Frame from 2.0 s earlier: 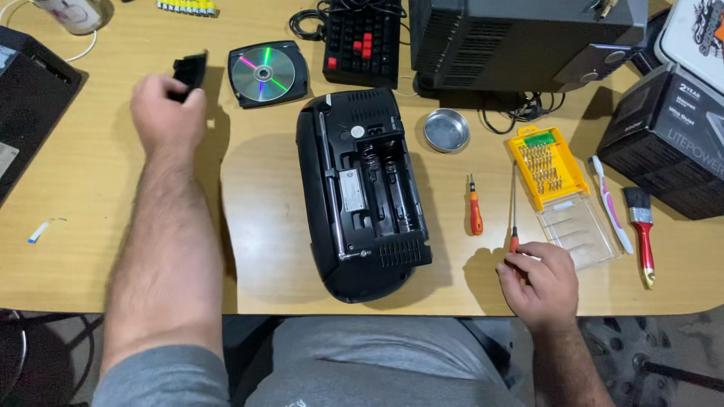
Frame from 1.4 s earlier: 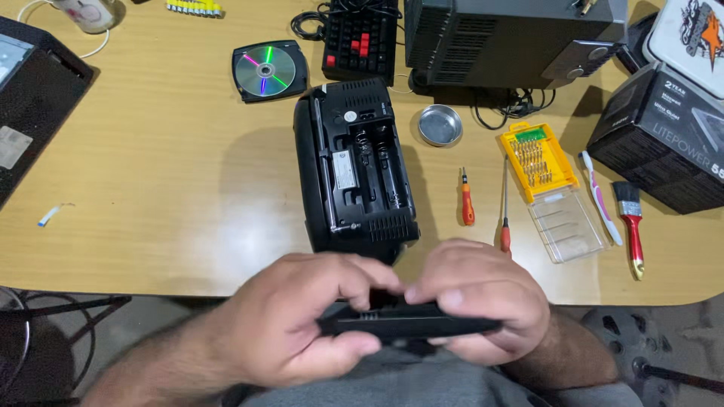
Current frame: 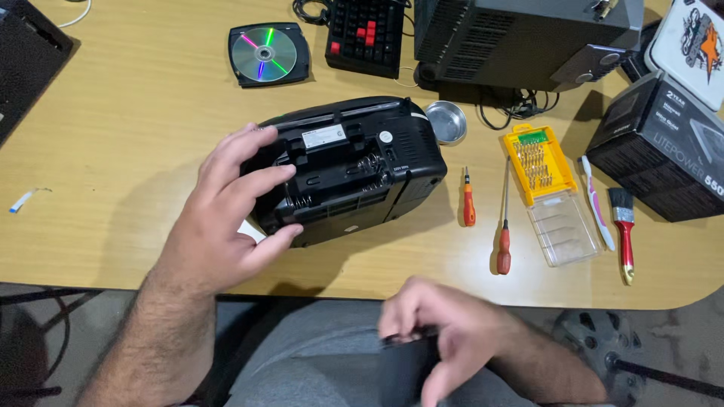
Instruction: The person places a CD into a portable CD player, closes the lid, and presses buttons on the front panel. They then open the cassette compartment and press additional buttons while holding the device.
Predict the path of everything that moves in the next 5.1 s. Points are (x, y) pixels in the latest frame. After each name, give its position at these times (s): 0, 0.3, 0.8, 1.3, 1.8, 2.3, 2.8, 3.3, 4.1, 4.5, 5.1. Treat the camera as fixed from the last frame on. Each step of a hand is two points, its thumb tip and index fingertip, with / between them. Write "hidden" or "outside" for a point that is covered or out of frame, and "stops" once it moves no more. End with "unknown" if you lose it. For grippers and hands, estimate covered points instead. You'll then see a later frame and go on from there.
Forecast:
black portable CD radio cassette player: (345, 170) (333, 171) (327, 174) (320, 171) (322, 168) (325, 168) (329, 165) (337, 167) (333, 173) (333, 179) (325, 217)
black battery compartment cover: (407, 367) (386, 369) (328, 171) (324, 163) (321, 163) (324, 169) (326, 169) (331, 172) (326, 183) (311, 194) (272, 236)
left hand: (300, 224)/(292, 168) (286, 212)/(276, 153) (301, 233)/(268, 139) (290, 196)/(282, 147) (287, 195)/(279, 154) (292, 199)/(287, 166) (281, 199)/(288, 164) (288, 202)/(288, 166) (280, 213)/(274, 203) (261, 224)/(255, 218) (241, 253)/(223, 231)
right hand: (435, 402)/(409, 332) (410, 395)/(372, 359) (339, 204)/(319, 158) (337, 199)/(320, 155) (364, 195)/(358, 158) (358, 200)/(372, 177) (368, 201)/(365, 168) (384, 188)/(366, 177) (369, 215)/(385, 204) (427, 206)/(421, 125) (408, 296)/(419, 175)

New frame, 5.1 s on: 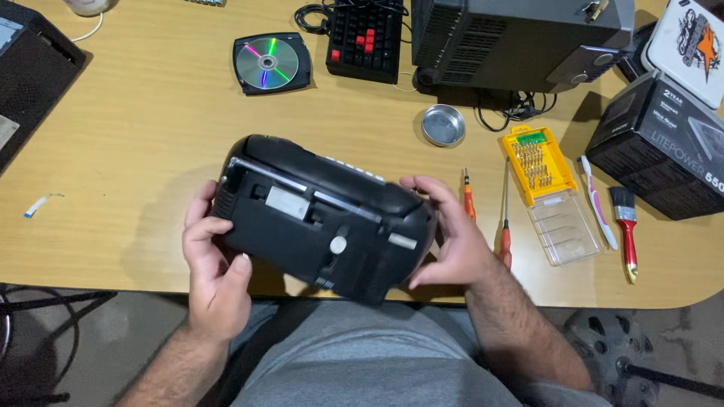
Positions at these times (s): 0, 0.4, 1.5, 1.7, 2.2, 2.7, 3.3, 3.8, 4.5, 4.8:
black portable CD radio cassette player: (326, 217) (322, 224) (363, 219) (361, 216) (359, 217) (359, 218) stops
black battery compartment cover: (275, 235) (257, 243) hidden hidden hidden hidden hidden hidden hidden hidden
CD with printed label: (267, 62) (267, 62) (267, 62) (267, 62) (280, 58) (280, 58) (281, 39) (339, 153) (360, 200) (358, 201)
left hand: (244, 252)/(227, 231) (241, 214)/(223, 187) (361, 131)/(378, 121) (314, 77)/(314, 70) (297, 74)/(266, 37) (300, 78)/(265, 36) (283, 46)/outside (300, 194)/(353, 79) (326, 223)/(369, 140) (324, 221)/(345, 191)
right hand: (408, 294)/(417, 175) (379, 322)/(398, 217) (382, 293)/(402, 258) (376, 289)/(398, 258) (374, 292)/(395, 258) (376, 289)/(395, 259) (378, 301)/(401, 257) (384, 268)/(415, 195) (361, 240)/(366, 207) (360, 244)/(363, 205)

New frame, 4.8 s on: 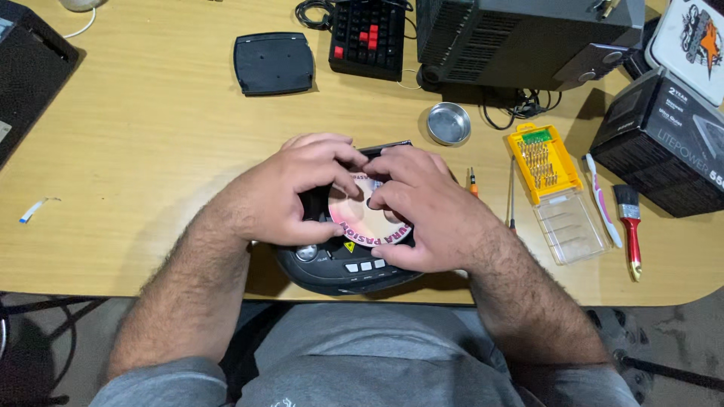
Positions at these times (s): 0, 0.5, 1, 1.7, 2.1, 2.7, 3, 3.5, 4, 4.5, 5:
black CD compartment lid: (274, 63) (274, 63) (274, 63) (277, 60) (271, 36) (377, 215) (373, 208) (375, 200) stops
left hand: (337, 227)/(358, 197) (340, 226)/(348, 220) (344, 223)/(352, 215) (290, 97)/(284, 86) (255, 46)/(247, 41) (376, 135)/(368, 136) (379, 130)/(370, 128) (323, 276)/(316, 159) (337, 259)/(319, 161) (345, 262)/(326, 164) (344, 270)/(322, 164)
right hand: (373, 251)/(377, 211) (384, 237)/(379, 208) (382, 234)/(380, 206) (492, 211)/(462, 198) (486, 217)/(464, 199) (442, 286)/(402, 199) (402, 273)/(401, 185) (416, 251)/(383, 161) (399, 248)/(372, 165) (403, 249)/(373, 157) (403, 252)/(388, 159)

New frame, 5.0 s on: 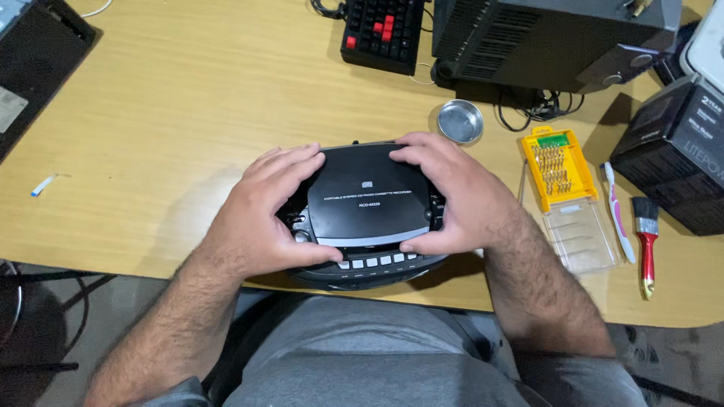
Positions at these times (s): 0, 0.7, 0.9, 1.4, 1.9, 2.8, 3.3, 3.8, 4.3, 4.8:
left hand: (339, 265)/(323, 156) (336, 268)/(314, 148) (329, 276)/(316, 151) (335, 253)/(314, 146) (328, 257)/(313, 147) (331, 250)/(318, 150) (331, 255)/(313, 151) (331, 249)/(314, 154) (346, 247)/(318, 159) (339, 259)/(317, 156)
right hand: (401, 251)/(391, 155) (404, 247)/(391, 158) (405, 248)/(392, 159) (397, 249)/(387, 154) (400, 249)/(383, 152) (401, 242)/(385, 152) (411, 237)/(387, 155) (412, 234)/(388, 161) (407, 238)/(387, 165) (400, 252)/(385, 169)

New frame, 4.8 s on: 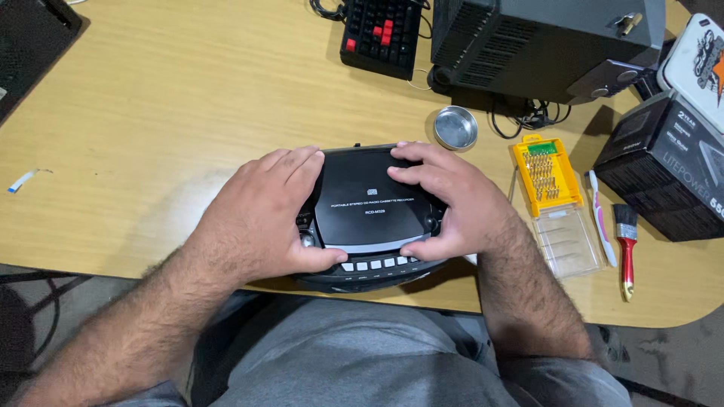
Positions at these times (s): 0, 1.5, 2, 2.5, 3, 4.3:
left hand: (340, 261)/(320, 157) (334, 239)/(321, 156) (320, 247)/(317, 156) (322, 268)/(319, 155) (331, 264)/(318, 156) (341, 257)/(323, 157)
right hand: (402, 254)/(389, 171) (397, 239)/(389, 173) (403, 253)/(389, 167) (423, 208)/(416, 194) (431, 222)/(423, 192) (422, 204)/(382, 173)

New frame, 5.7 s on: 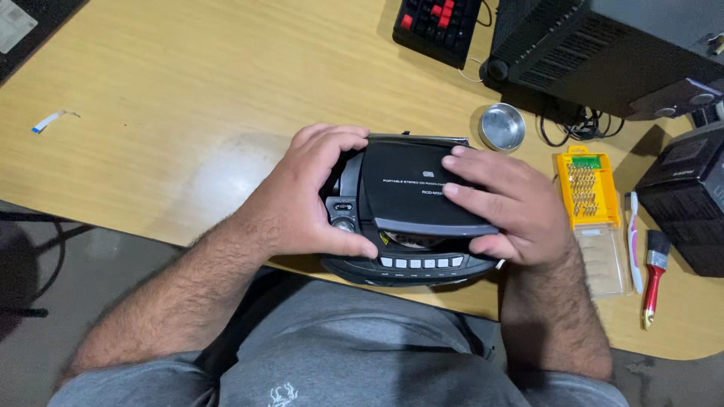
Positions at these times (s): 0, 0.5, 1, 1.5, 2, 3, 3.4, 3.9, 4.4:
black CD compartment lid: (428, 187) (423, 195) (422, 204) stops
left hand: (373, 258)/(367, 144) (354, 162)/(369, 129) (360, 158)/(376, 130) (349, 127)/(363, 131) (376, 152)/(381, 141) (377, 151)/(390, 134) (375, 154)/(382, 140) (373, 152)/(382, 142) (364, 112)/(386, 139)
right hand: (477, 249)/(447, 189) (438, 261)/(429, 199) (440, 273)/(442, 196) (526, 186)/(480, 152) (470, 197)/(478, 166) (474, 192)/(475, 166) (474, 187)/(478, 164) (470, 190)/(473, 166) (497, 167)/(477, 138)

